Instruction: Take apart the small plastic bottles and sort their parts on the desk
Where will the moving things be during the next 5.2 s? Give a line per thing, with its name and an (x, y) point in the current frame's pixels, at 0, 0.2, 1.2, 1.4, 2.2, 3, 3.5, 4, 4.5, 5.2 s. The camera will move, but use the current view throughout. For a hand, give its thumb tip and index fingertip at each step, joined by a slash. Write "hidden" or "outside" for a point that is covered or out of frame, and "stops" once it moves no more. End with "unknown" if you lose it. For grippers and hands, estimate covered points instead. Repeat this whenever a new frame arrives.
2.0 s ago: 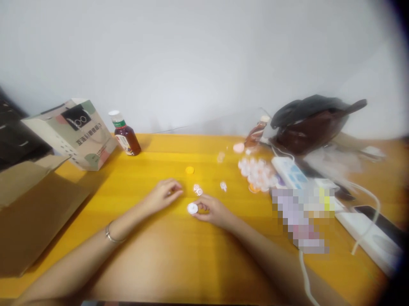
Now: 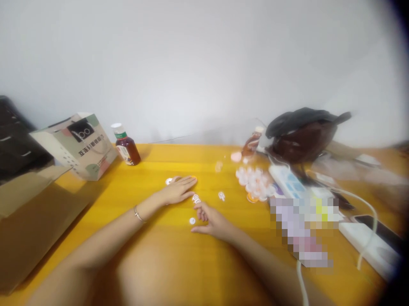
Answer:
small white plastic disc: (192, 221) (192, 221) (192, 221) (192, 221) hidden (155, 191) stops
orange plastic bottle cap: (252, 198) (252, 198) (252, 198) (252, 198) (252, 198) (252, 198) (252, 198) (252, 198) (252, 197) (202, 229)
left hand: (194, 192)/(199, 180) (185, 185)/(191, 175) (178, 200)/(183, 187) (193, 224)/(197, 217) (154, 186)/(155, 187) (156, 197)/(156, 199) (151, 205)/(153, 205) (154, 193)/(155, 191) (152, 192)/(152, 188) (168, 217)/(172, 207)
right hand: (192, 231)/(195, 212) (193, 232)/(195, 212) (195, 226)/(195, 213) (199, 221)/(197, 216) (202, 220)/(198, 220) (203, 220)/(198, 220) (203, 220)/(199, 220) (202, 220)/(197, 219) (253, 191)/(255, 186) (202, 230)/(204, 227)

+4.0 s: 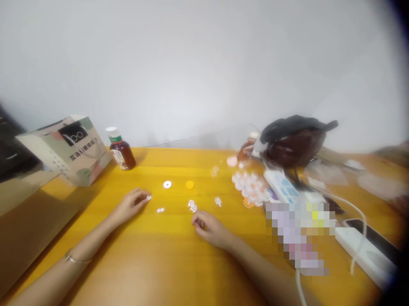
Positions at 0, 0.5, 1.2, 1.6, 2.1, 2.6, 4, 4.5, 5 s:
orange plastic bottle cap: (248, 203) (248, 202) (198, 236) (188, 234) stops
clear plastic bottle shell: hidden hidden (199, 233) (188, 231) (190, 227) stops
left hand: (150, 199)/(150, 196) (147, 198)/(147, 194) (163, 225)/(168, 213) (187, 240)/(184, 234) (193, 235)/(185, 229) (191, 237)/(185, 229) (190, 239)/(186, 229) stops
right hand: (198, 227)/(194, 226) (249, 196)/(251, 192) (198, 238)/(201, 234) (184, 241)/(190, 230) (182, 235)/(198, 232) (186, 229)/(194, 234) (189, 240)/(187, 219) (186, 235)/(189, 217) (187, 238)/(189, 222)

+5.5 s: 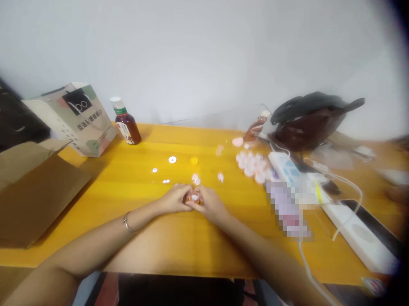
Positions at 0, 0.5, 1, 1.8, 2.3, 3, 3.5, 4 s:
clear plastic bottle shell: (195, 196) (195, 196) (194, 196) (218, 144) (216, 146) (213, 149) stops
right hand: (189, 203)/(193, 195) (194, 205)/(192, 196) (189, 203)/(193, 196) (220, 143)/(222, 138) unknown

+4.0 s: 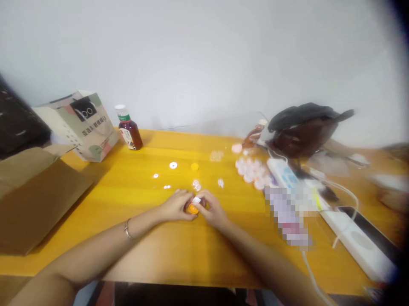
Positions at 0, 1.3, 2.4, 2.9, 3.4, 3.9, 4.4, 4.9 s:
small white plastic core: (196, 201) (194, 192) (194, 196) (195, 199) (195, 199) (194, 194) (195, 196) (185, 184)
small white plastic ring: hidden hidden hidden hidden hidden (197, 193) (198, 197) (204, 187)
left hand: (196, 215)/(190, 206) (194, 196)/(195, 190) (192, 200)/(198, 191) (193, 202)/(198, 195) (194, 203)/(199, 197) (192, 197)/(196, 190) (192, 199)/(196, 193) (186, 187)/(189, 180)
right hand: (195, 203)/(196, 202) (194, 193)/(191, 193) (196, 195)/(193, 192) (196, 197)/(192, 196) (194, 198)/(192, 198) (197, 193)/(195, 191) (198, 193)/(199, 197) (205, 186)/(206, 187)

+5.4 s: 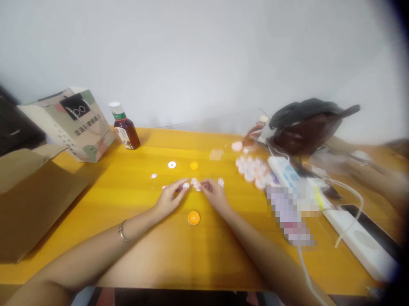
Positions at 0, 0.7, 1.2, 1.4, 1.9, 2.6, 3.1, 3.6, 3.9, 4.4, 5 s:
small white plastic core: (186, 185) (193, 195) (194, 195) (194, 195) (193, 198) (191, 198) (191, 198) (187, 194) (188, 194) (189, 194) (193, 196)
small white plastic ring: hidden hidden hidden hidden hidden (194, 198) (195, 198) (204, 191) (205, 186) stops
left hand: (186, 189)/(188, 179) (191, 198)/(194, 186) (191, 196)/(189, 203) (190, 195)/(189, 202) (189, 195)/(188, 202) (189, 193)/(188, 202) (189, 194)/(188, 202) (186, 191)/(185, 200) (186, 190)/(186, 198) (187, 191)/(188, 199) (189, 195)/(190, 200)
right hand: (200, 185)/(200, 186) (194, 200)/(192, 195) (195, 197)/(196, 194) (195, 197)/(195, 195) (194, 197)/(196, 199) (194, 196)/(195, 202) (196, 197)/(197, 203) (207, 191)/(207, 197) (208, 183)/(208, 187) (204, 185)/(206, 185) (192, 202)/(194, 195)

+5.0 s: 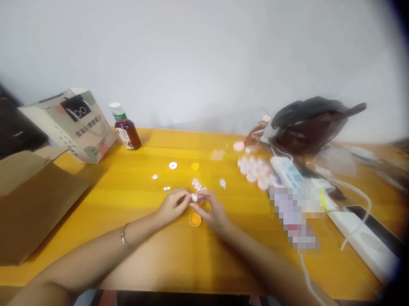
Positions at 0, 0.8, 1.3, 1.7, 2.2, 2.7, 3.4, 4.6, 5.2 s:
orange plastic bottle cap: (196, 220) (196, 220) (196, 220) (196, 220) (195, 219) (197, 217) (206, 170) (203, 167) (203, 167)
small white plastic core: (194, 197) (220, 181) stops
left hand: (190, 196)/(191, 202) (193, 200)/(192, 205) (193, 201)/(192, 206) (196, 228)/(197, 209) (194, 230)/(196, 213) (197, 227)/(197, 212) (196, 227)/(197, 212) (196, 229)/(198, 213) (196, 221)/(196, 216)
right hand: (194, 204)/(196, 196) (221, 181)/(220, 184) (219, 181)/(222, 183) (221, 179)/(223, 183) (197, 233)/(198, 213) (199, 224)/(195, 213) (205, 174)/(207, 166) (201, 224)/(203, 211) (198, 226)/(198, 214)

